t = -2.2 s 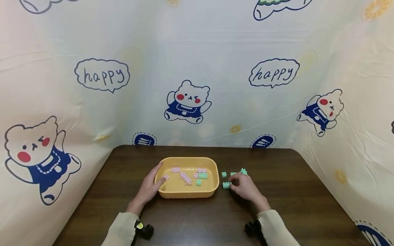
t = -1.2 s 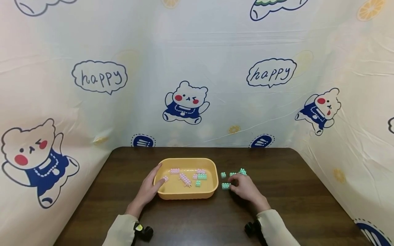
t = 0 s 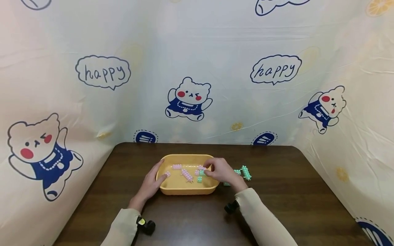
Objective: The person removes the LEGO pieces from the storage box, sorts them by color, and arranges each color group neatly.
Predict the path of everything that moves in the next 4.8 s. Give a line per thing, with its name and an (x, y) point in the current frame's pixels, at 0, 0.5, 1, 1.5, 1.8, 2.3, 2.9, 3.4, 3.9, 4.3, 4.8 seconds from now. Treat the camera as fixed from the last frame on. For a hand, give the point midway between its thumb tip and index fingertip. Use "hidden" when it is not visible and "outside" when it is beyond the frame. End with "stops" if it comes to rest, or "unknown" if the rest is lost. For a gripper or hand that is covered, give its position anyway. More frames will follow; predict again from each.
small square green brick: (199, 180) (199, 180) (199, 180) (200, 180) (200, 179) (199, 177) (203, 169) (218, 168) (233, 174) (239, 179) (240, 181)
right hand: (198, 171) (192, 176) (193, 178) (195, 180) (195, 180) (193, 178) (197, 170) (211, 170) (227, 176) (233, 180) (234, 182)

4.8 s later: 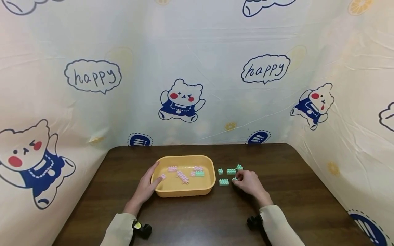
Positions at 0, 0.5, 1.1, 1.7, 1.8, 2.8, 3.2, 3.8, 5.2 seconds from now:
rectangular green brick: (199, 174) (199, 174) (199, 174) (199, 174) (199, 174) (199, 174) (199, 174) (199, 174) (203, 167)
right hand: (229, 181) (228, 182) (228, 183) (220, 170) (217, 168) (198, 167) (196, 172) (197, 176) (201, 169)

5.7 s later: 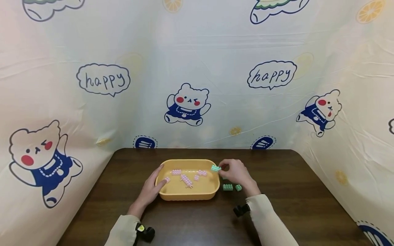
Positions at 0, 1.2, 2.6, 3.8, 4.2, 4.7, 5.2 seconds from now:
rectangular green brick: (215, 168) (246, 180) (253, 190) stops
right hand: (213, 171) (243, 180) (252, 191) (250, 184) (236, 169) (199, 163) (184, 168)

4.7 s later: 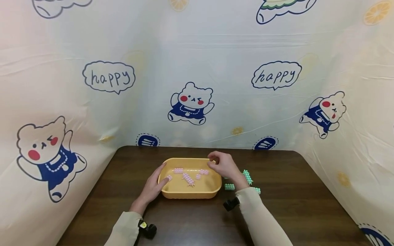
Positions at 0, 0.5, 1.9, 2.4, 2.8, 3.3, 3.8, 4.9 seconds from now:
long pink brick with axle pegs: (188, 179) (188, 179) (188, 178) (186, 178) (186, 176) (196, 174) (207, 174) (233, 181)
right hand: (202, 162) (187, 167) (181, 180) (181, 180) (182, 179) (192, 175) (203, 175) (230, 183)

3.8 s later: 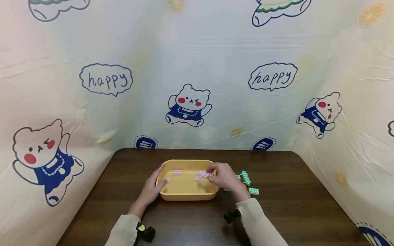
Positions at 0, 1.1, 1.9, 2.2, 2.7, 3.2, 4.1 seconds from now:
long pink brick with axle pegs: (205, 175) (232, 182) (232, 191) (233, 193) (231, 198) stops
right hand: (201, 176) (228, 184) (229, 191) (229, 193) (228, 196) (228, 198) (227, 195)

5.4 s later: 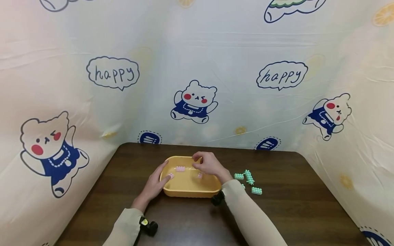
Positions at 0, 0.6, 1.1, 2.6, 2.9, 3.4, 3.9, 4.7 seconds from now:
rectangular pink brick: (180, 169) (180, 169) (179, 169) (180, 171) (178, 171) (184, 169) (198, 166) (233, 174)
right hand: (187, 162) (176, 166) (175, 167) (177, 171) (176, 172) (180, 172) (194, 168) (231, 175)

